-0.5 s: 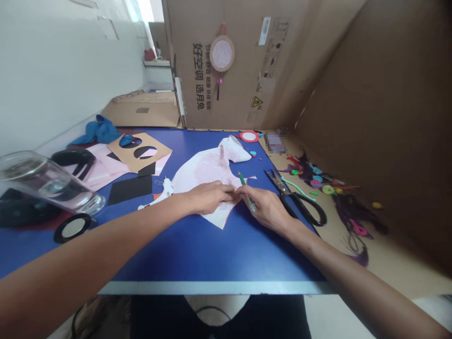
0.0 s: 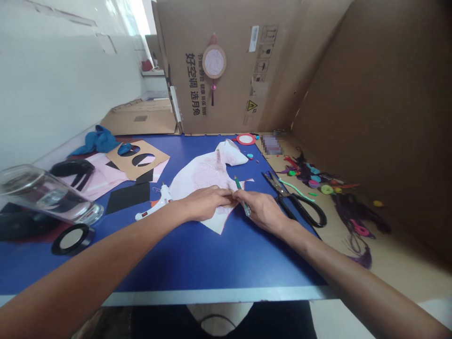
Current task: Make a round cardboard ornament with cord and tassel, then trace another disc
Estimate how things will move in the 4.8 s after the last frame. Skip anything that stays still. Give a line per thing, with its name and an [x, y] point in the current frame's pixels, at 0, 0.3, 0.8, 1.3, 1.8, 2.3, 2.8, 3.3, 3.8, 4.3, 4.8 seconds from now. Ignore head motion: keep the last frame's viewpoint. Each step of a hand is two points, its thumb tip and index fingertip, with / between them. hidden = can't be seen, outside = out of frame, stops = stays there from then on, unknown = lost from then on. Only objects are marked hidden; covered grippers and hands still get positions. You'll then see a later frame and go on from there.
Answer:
green and silver pen: [242, 196] [242, 196] [242, 196] [243, 197] [243, 197] [227, 173] [218, 181] [218, 182] [217, 182] stops
left hand: [218, 203]/[238, 207] [218, 203]/[236, 206] [224, 207]/[235, 207] [246, 216]/[234, 201] [256, 222]/[237, 203] [255, 225]/[235, 203] stops
right hand: [246, 204]/[234, 202] [247, 205]/[233, 201] [246, 203]/[235, 202] [243, 205]/[235, 203] [244, 204]/[234, 205] [218, 171]/[225, 182] [209, 181]/[218, 188] [210, 182]/[219, 189] [209, 183]/[218, 188] [209, 180]/[219, 187] [209, 179]/[221, 185]

